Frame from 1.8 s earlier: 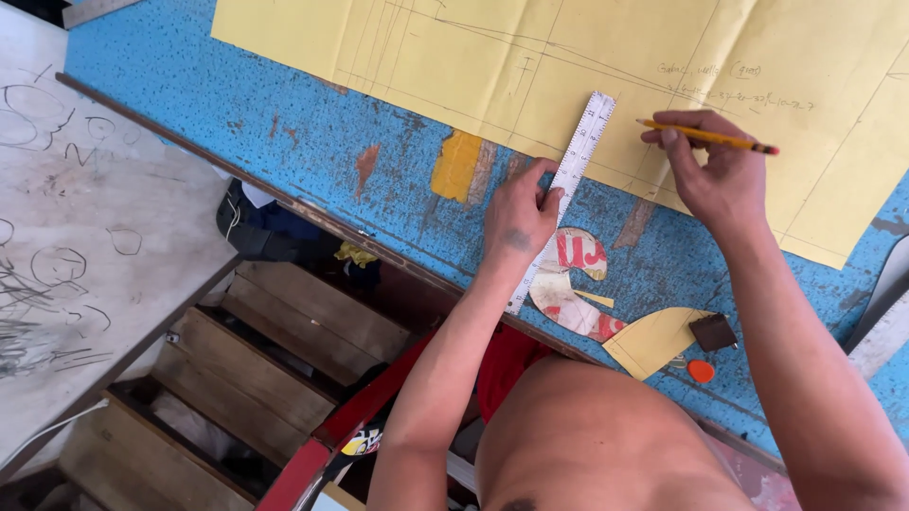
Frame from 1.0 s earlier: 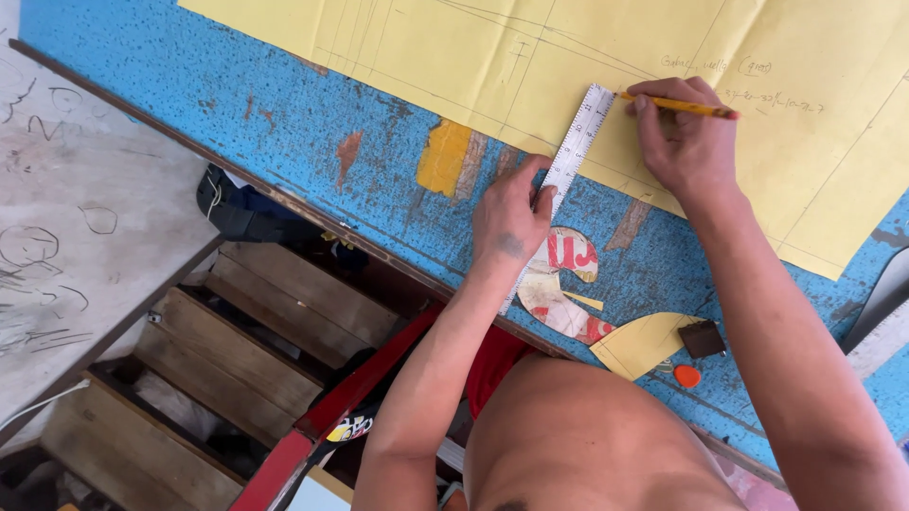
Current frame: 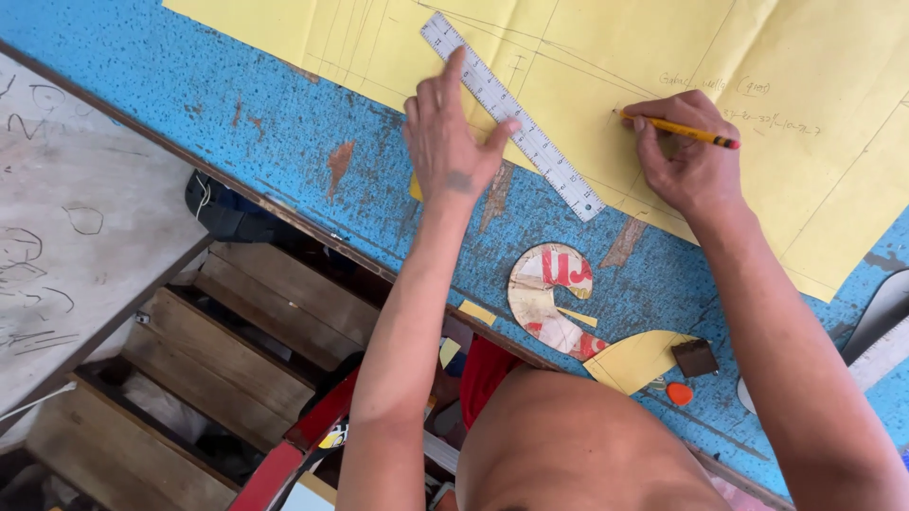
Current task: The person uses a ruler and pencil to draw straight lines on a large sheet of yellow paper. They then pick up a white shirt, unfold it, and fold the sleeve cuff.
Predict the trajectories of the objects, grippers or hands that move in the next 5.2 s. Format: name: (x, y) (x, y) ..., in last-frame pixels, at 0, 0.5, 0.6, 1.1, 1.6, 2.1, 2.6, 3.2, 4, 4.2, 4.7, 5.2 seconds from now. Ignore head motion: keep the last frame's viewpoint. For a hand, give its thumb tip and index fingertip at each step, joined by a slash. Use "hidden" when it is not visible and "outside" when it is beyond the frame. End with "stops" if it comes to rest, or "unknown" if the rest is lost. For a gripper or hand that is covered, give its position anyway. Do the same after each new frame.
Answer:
straight metal ruler: (511, 116) (530, 98) (529, 95) (531, 94) (524, 89) (526, 91) (524, 89) (521, 87) (552, 92) (552, 93) (467, 83) (461, 82)
yellow pencil: (677, 129) (679, 123) (680, 123) (683, 121) (587, 80) (674, 105) (579, 79) (571, 77) (577, 51) (618, 85) (596, 108) (570, 84)
left hand: (528, 115)/(455, 49) (550, 104)/(464, 55) (551, 102)/(465, 53) (554, 103)/(467, 51) (553, 103)/(466, 50) (557, 102)/(465, 52) (557, 102)/(466, 53) (560, 101)/(466, 52) (582, 109)/(496, 49) (583, 111)/(495, 49) (495, 89)/(407, 45) (485, 88)/(400, 44)
right hand: (642, 120)/(626, 112) (640, 118)/(626, 115) (640, 116)/(625, 115) (643, 118)/(630, 110) (559, 76)/(545, 69) (629, 108)/(629, 108) (557, 76)/(545, 61) (553, 73)/(531, 61) (556, 57)/(534, 57) (591, 91)/(570, 80) (575, 115)/(558, 88) (548, 82)/(531, 73)

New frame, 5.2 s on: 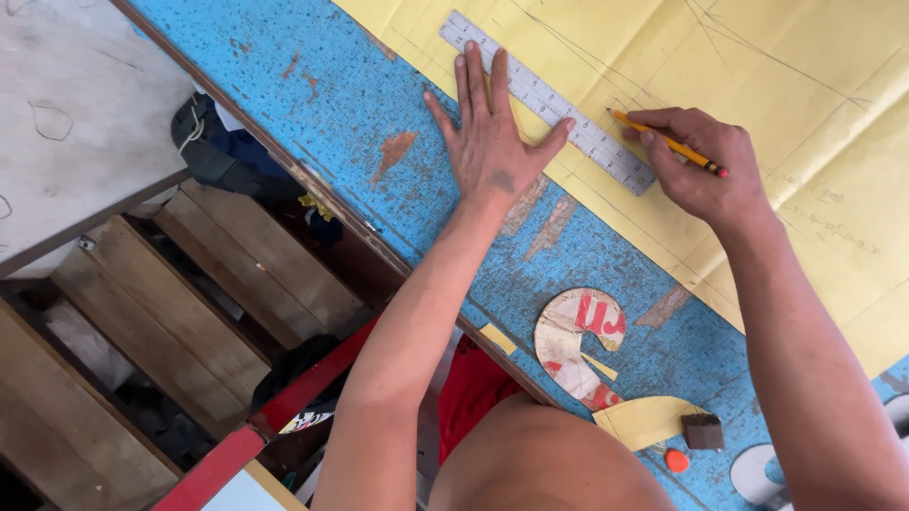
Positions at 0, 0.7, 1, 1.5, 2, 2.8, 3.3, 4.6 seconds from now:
straight metal ruler: (548, 104) (525, 67) (525, 66) (522, 62) (526, 69) (574, 113) (565, 104) (560, 99)
yellow pencil: (668, 142) (662, 128) (637, 102) (502, 1) (788, 170) (699, 137) (556, 31) (558, 29)
left hand: (571, 117)/(496, 46) (547, 80)/(470, 10) (550, 79)/(469, 9) (551, 77)/(459, 7) (553, 85)/(463, 12) (583, 121)/(517, 56) (573, 107)/(506, 46) (571, 107)/(504, 46)
right hand: (646, 133)/(629, 118) (649, 127)/(624, 117) (612, 105)/(600, 83) (481, 2)/outside (809, 178)/(788, 161) (669, 133)/(653, 111) (525, 27)/(515, 15) (537, 24)/(513, 19)

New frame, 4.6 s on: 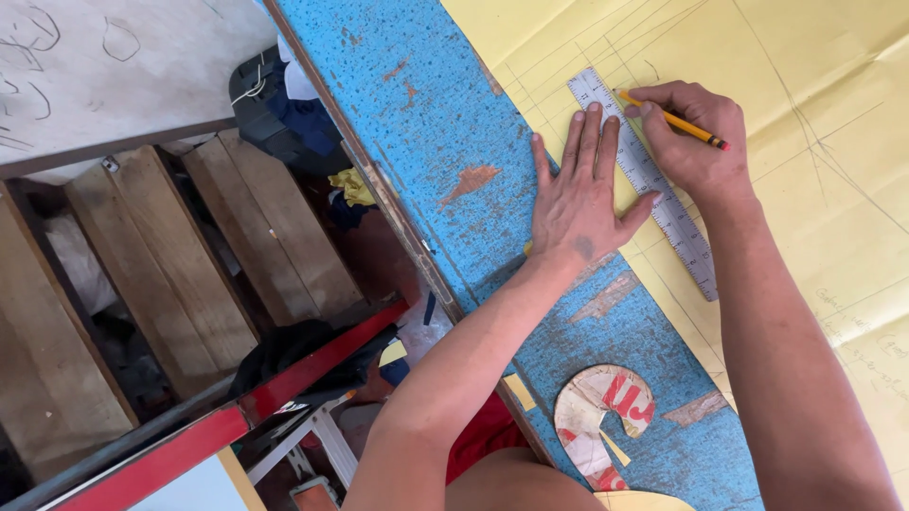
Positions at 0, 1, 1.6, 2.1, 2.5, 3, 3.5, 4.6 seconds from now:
straight metal ruler: (649, 183) (665, 173) (659, 175) (620, 129) stops
yellow pencil: (670, 119) (670, 111) (870, 247) (684, 138) (636, 79) (625, 66) (628, 58) (812, 348)
left hand: (658, 194)/(609, 117) (685, 193)/(618, 111) (676, 192)/(614, 108) (633, 144)/(576, 60) (633, 144)/(574, 59) (631, 144)/(573, 59) (631, 142)/(570, 62) (630, 142)/(576, 74)
right hand: (651, 108)/(627, 95) (648, 108)/(628, 98) (831, 230)/(809, 205) (663, 132)/(652, 108) (612, 74)/(603, 54) (598, 59)/(588, 43) (607, 57)/(592, 45) (792, 333)/(773, 304)

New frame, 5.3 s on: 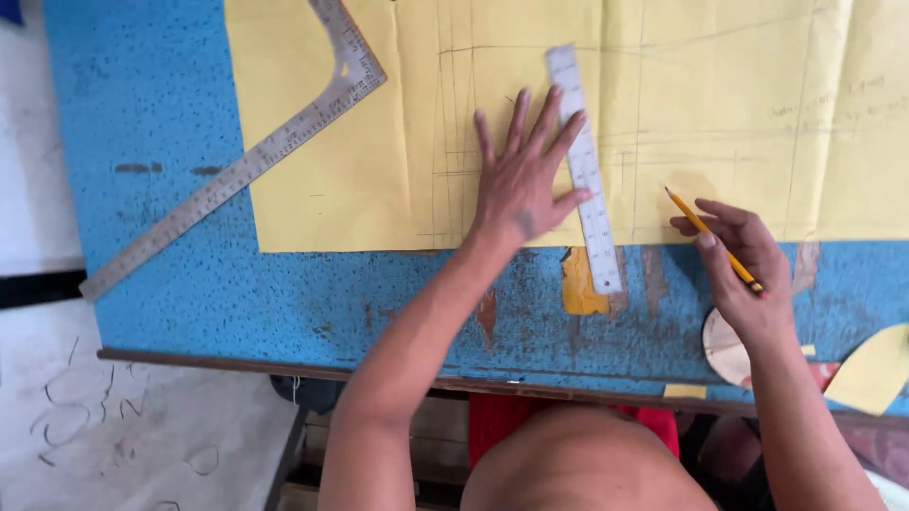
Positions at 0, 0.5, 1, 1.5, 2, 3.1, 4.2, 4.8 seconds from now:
straight metal ruler: (585, 169) (602, 146) (601, 145) (602, 142) (599, 146) (538, 147) (494, 200) (495, 202)
yellow pencil: (713, 238) (662, 170) (645, 108) (643, 106) (681, 357) (679, 198) (665, 237) (587, 271)
left hand: (595, 199)/(579, 110) (604, 175)/(609, 84) (604, 175)/(608, 86) (605, 175)/(608, 87) (601, 182)/(604, 89) (544, 165)/(513, 143) (500, 195)/(513, 185) (498, 198)/(512, 193)
right hand: (706, 233)/(700, 207) (648, 169)/(654, 141) (634, 111)/(635, 81) (633, 109)/(630, 78) (668, 353)/(649, 323) (675, 198)/(678, 167) (652, 216)/(658, 205) (573, 256)/(573, 235)

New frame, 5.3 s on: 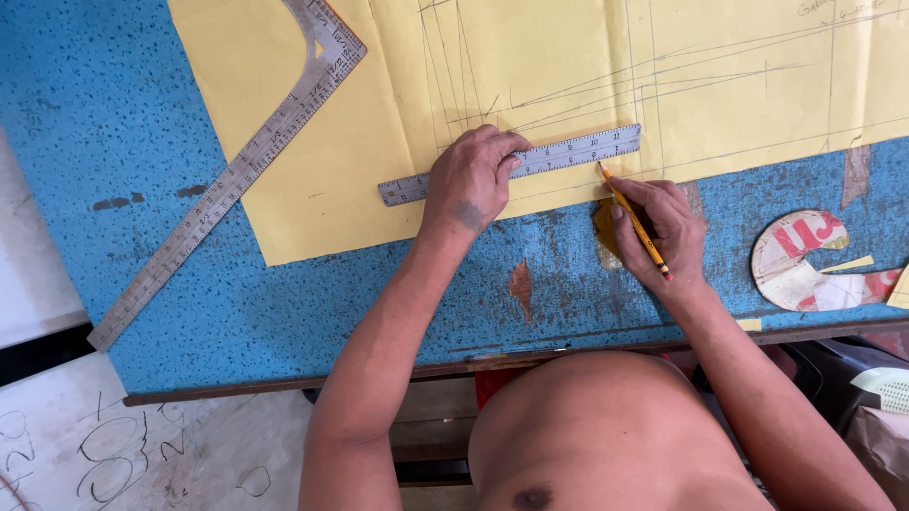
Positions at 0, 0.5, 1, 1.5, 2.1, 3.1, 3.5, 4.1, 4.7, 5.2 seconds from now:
straight metal ruler: (511, 165) (510, 166) (508, 166) (483, 180) (477, 67) (481, 28) (483, 23) (486, 27) (548, 80) (575, 93)
yellow pencil: (633, 220) (633, 220) (633, 220) (635, 230) (676, 206) (667, 203) (647, 132) (617, 79) (621, 67) (622, 65)
left hand: (512, 161)/(527, 151) (513, 161)/(527, 152) (510, 161)/(525, 152) (495, 172)/(513, 158) (487, 55)/(498, 37) (488, 20)/(506, 5) (491, 18)/(509, 5) (486, 17)/(508, 6) (538, 81)/outside (592, 130)/(566, 31)
right hand: (618, 205)/(613, 183) (619, 204)/(612, 183) (617, 204)/(609, 182) (617, 206)/(603, 186) (664, 185)/(646, 160) (655, 186)/(644, 162) (623, 117)/(623, 92) (601, 71)/(596, 41) (607, 58)/(593, 28) (607, 54)/(594, 26)

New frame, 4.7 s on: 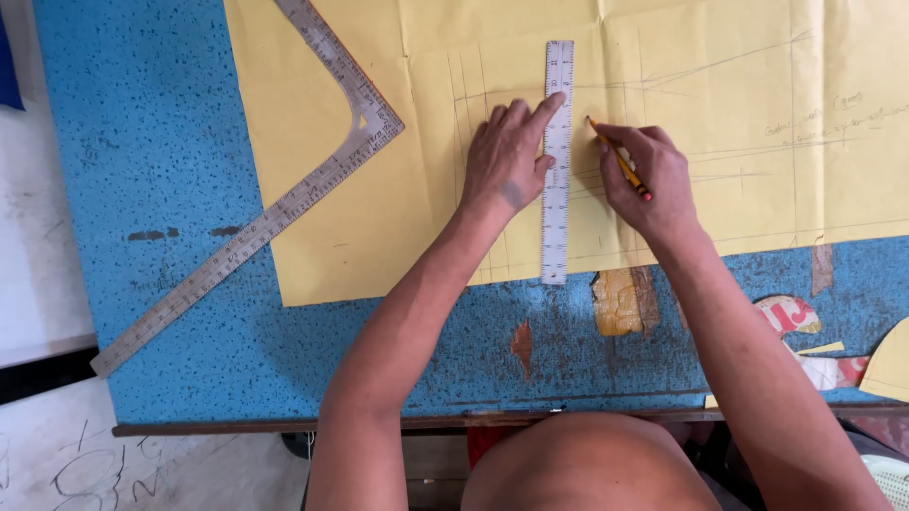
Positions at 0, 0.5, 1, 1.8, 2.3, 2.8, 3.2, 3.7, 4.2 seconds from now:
straight metal ruler: (557, 162) (579, 175) (580, 174) (581, 174) (581, 174) (579, 174) (578, 185) (582, 195) (581, 196)
yellow pencil: (619, 159) (620, 157) (621, 156) (621, 158) (617, 162) (651, 303) (733, 335) (725, 343) (726, 344)
left hand: (547, 162)/(558, 94) (593, 207)/(574, 126) (596, 196)/(575, 123) (597, 195)/(575, 122) (596, 213)/(575, 121) (584, 226)/(574, 124) (589, 211)/(571, 125) (594, 204)/(575, 125) (594, 204)/(574, 128)
right hand: (608, 151)/(597, 127) (608, 148)/(598, 125) (608, 149)/(598, 124) (609, 150)/(597, 126) (608, 154)/(598, 128) (644, 293)/(632, 296) (722, 319)/(713, 288) (713, 331)/(713, 301) (714, 332)/(714, 303)

